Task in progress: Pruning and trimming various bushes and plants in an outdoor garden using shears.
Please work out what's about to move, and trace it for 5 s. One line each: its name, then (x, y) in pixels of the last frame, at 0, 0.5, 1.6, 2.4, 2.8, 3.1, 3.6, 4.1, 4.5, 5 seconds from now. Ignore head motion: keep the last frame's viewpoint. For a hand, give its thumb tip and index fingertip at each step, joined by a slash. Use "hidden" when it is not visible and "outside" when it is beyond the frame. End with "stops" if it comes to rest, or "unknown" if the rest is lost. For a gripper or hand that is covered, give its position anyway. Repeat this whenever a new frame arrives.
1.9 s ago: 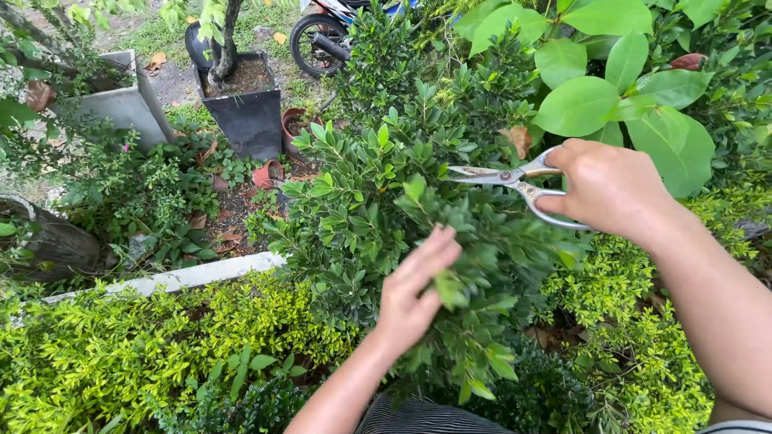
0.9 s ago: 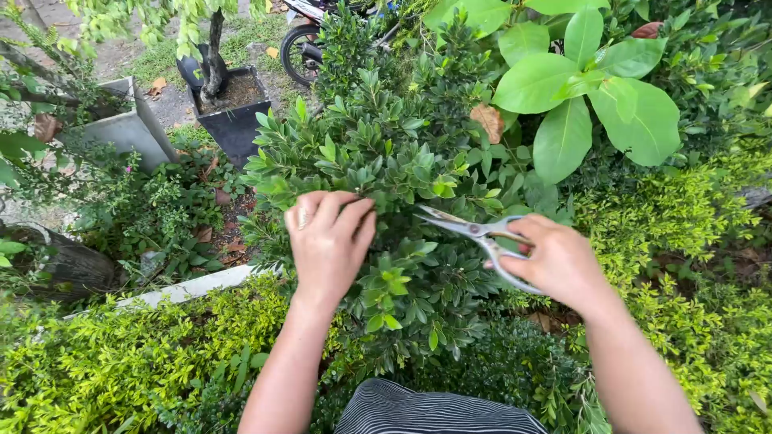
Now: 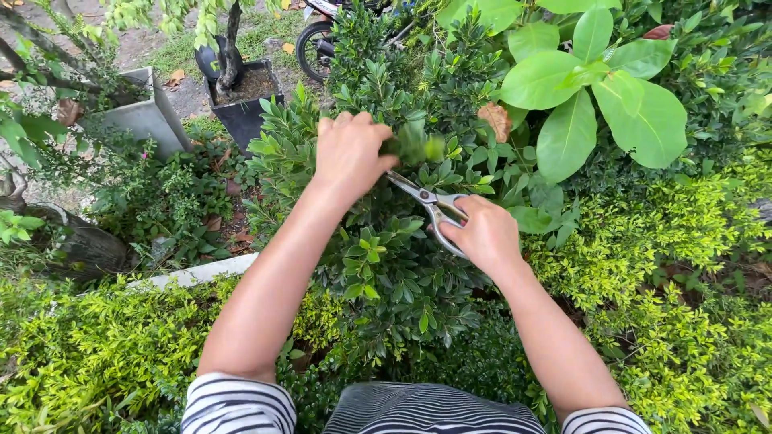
silver garden shears: (428, 198) (427, 198) (425, 204) (431, 170) (414, 181) (413, 161) (403, 171) (372, 172) (409, 121) (409, 136)
bunch of leafy cuttings: hidden hidden hidden (281, 190) (357, 161) (352, 169) (344, 185) (340, 191) (240, 221) (275, 177)
left hand: (392, 161)/(383, 139) (387, 145)/(382, 126) (404, 156)/(398, 140) (309, 206)/(274, 180) (374, 180)/(359, 155) (375, 175)/(371, 165) (369, 188)/(365, 182) (364, 191)/(359, 186) (262, 215)/(247, 210) (300, 181)/(291, 169)
right hand: (441, 224)/(455, 207) (441, 226)/(455, 212) (440, 237)/(459, 223) (468, 179)/(467, 152) (461, 163)/(460, 160) (465, 150)/(461, 147) (447, 150)/(451, 149) (409, 142)/(412, 139) (448, 115)/(460, 96) (427, 146)/(435, 129)

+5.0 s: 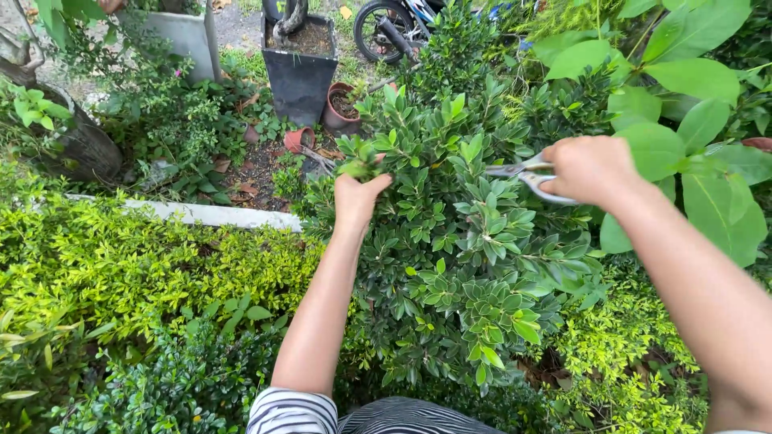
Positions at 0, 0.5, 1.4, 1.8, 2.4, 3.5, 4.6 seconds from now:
silver garden shears: (521, 170) (480, 160) (482, 167) (504, 176) (498, 181) (476, 172) (507, 160)
bunch of leafy cuttings: (359, 162) (392, 120) (402, 139) (354, 152) (430, 143) (419, 119) (346, 122)
left hand: (386, 175)/(378, 158) (406, 139)/(403, 132) (400, 160)/(399, 148) (369, 159)/(371, 146) (441, 167)/(427, 143) (435, 148)/(430, 132) (368, 140)/(366, 129)
right hand: (540, 188)/(552, 173) (525, 166)/(518, 156) (506, 181)/(501, 170) (515, 194)/(518, 182) (504, 197)/(502, 183) (520, 180)/(523, 174) (527, 174)/(536, 161)

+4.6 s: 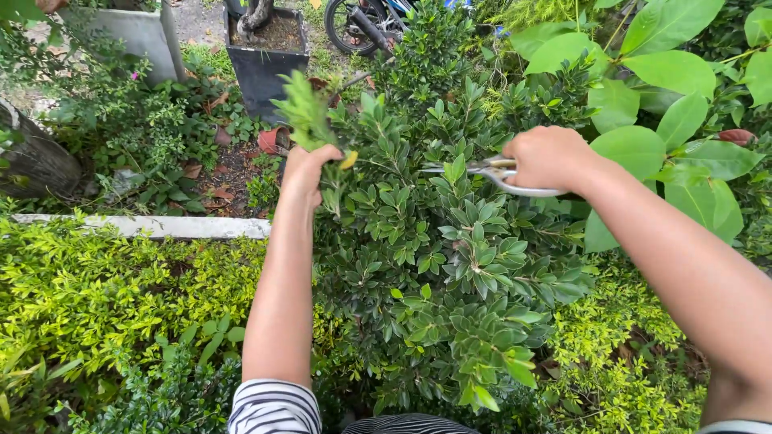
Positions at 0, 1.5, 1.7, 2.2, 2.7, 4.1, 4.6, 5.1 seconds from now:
silver garden shears: (485, 168) (530, 145) (510, 143) (404, 119) (361, 394) (343, 297) (349, 299) (332, 306)
bunch of leafy cuttings: (314, 133) (222, 222) (239, 234) (228, 241) (272, 244) (287, 242) (288, 250) (263, 231)
left hand: (340, 151)/(336, 139) (244, 213)/(233, 205) (260, 229)/(253, 225) (253, 238)/(244, 231) (292, 246)/(286, 236) (304, 245)/(303, 237) (307, 251)/(299, 243) (264, 225)/(267, 222)
right hand: (506, 182)/(514, 168) (547, 162)/(567, 140) (522, 166)/(547, 145) (437, 156)/(453, 116) (381, 417)/(390, 399) (339, 292)/(336, 303) (341, 288)/(341, 303) (326, 316)/(335, 334)

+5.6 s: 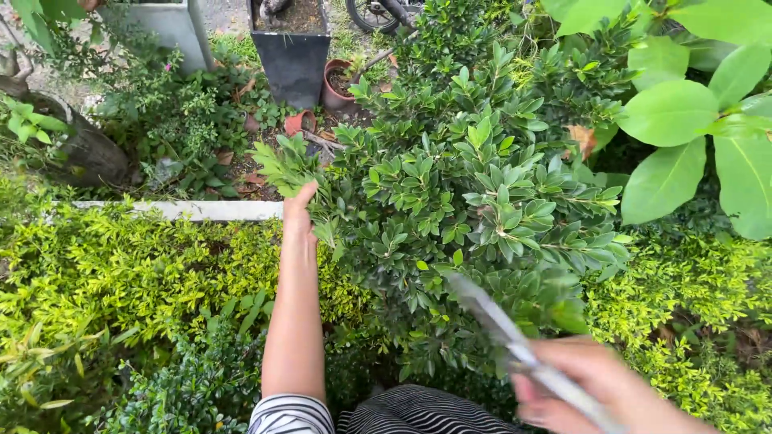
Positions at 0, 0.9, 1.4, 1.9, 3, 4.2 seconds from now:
silver garden shears: (519, 347) (465, 183) (459, 218) (464, 192) (464, 173) (766, 86)
bunch of leafy cuttings: (299, 181) (375, 153) (383, 133) (328, 155) (397, 146) (602, 40)
left hand: (312, 182)/(310, 173) (391, 171)/(389, 150) (398, 149)/(399, 134) (347, 174)/(353, 155) (408, 175)/(409, 153) (624, 72)/(619, 55)
right hand: (527, 414)/(529, 390) (487, 181)/(480, 173) (489, 212)/(489, 205) (488, 187)/(483, 186) (486, 180)/(490, 174) (717, 126)/(706, 128)

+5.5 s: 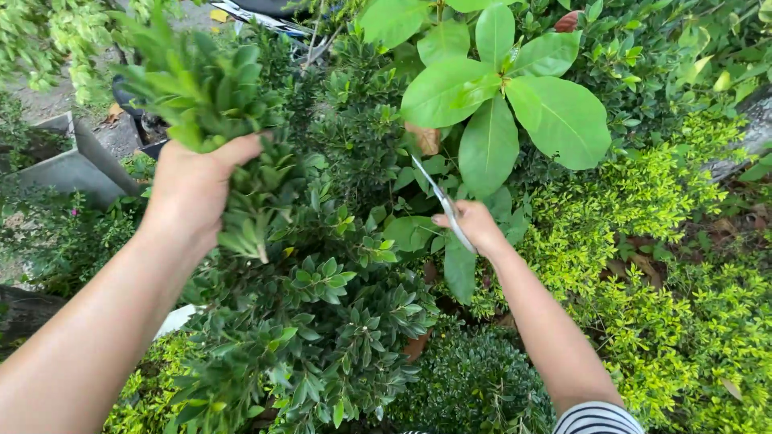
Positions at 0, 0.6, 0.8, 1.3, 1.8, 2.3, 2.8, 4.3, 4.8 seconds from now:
silver garden shears: (443, 201) (424, 205) (420, 202) (458, 286) (396, 208) (481, 101) (396, 181) (412, 167) (446, 204)
bunch of leafy cuttings: (223, 127) (185, 147) (173, 177) (146, 157) (91, 87) (97, 81) (150, 86) (152, 123) (144, 165)
left hand: (260, 139)/(252, 118) (213, 153)/(216, 132) (204, 175)/(215, 156) (179, 156)/(169, 124) (154, 103)/(138, 77) (167, 110)/(152, 82) (195, 124)/(179, 98) (193, 153)/(183, 132) (183, 145)/(169, 115)
right hand: (432, 220)/(444, 222) (418, 205)/(434, 202) (420, 198)/(429, 192) (457, 286)/(460, 279) (402, 223)/(407, 221) (474, 133)/(474, 132) (410, 200)/(421, 189) (411, 187)/(433, 180) (449, 227)/(469, 219)

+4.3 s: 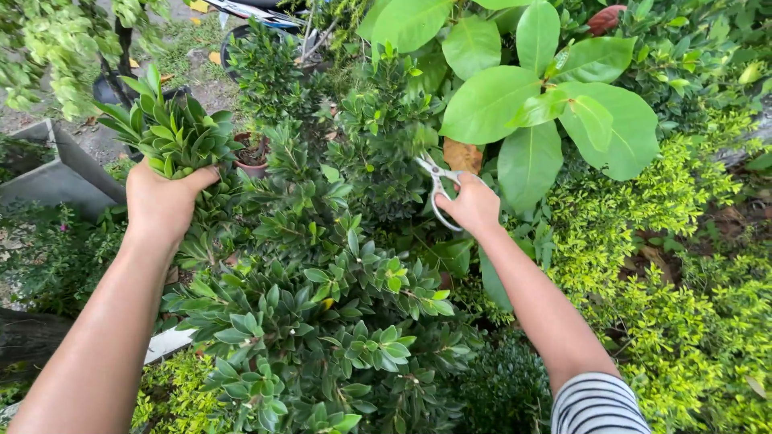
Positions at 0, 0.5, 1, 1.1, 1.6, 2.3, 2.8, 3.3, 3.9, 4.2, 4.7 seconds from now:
silver garden shears: (437, 175) (473, 212) (511, 285) (526, 320) (463, 414) (432, 425) (464, 400) (453, 411) (471, 408) (453, 407) (462, 397)
bunch of leafy cuttings: (179, 142) (185, 197) outside outside outside (303, 418) outside outside stops
left hand: (213, 171)/(201, 147) (224, 169)/(204, 135) outside outside outside (268, 362)/(305, 361) outside outside outside outside outside
right hand: (436, 196)/(458, 187) (478, 236)/(497, 227) (517, 315)/(533, 308) (528, 348)/(537, 340) outside/(469, 423) outside (477, 433)/(476, 423) outside/(479, 416) (475, 429)/(474, 430) (459, 414)/(456, 433) (454, 399)/(467, 421)

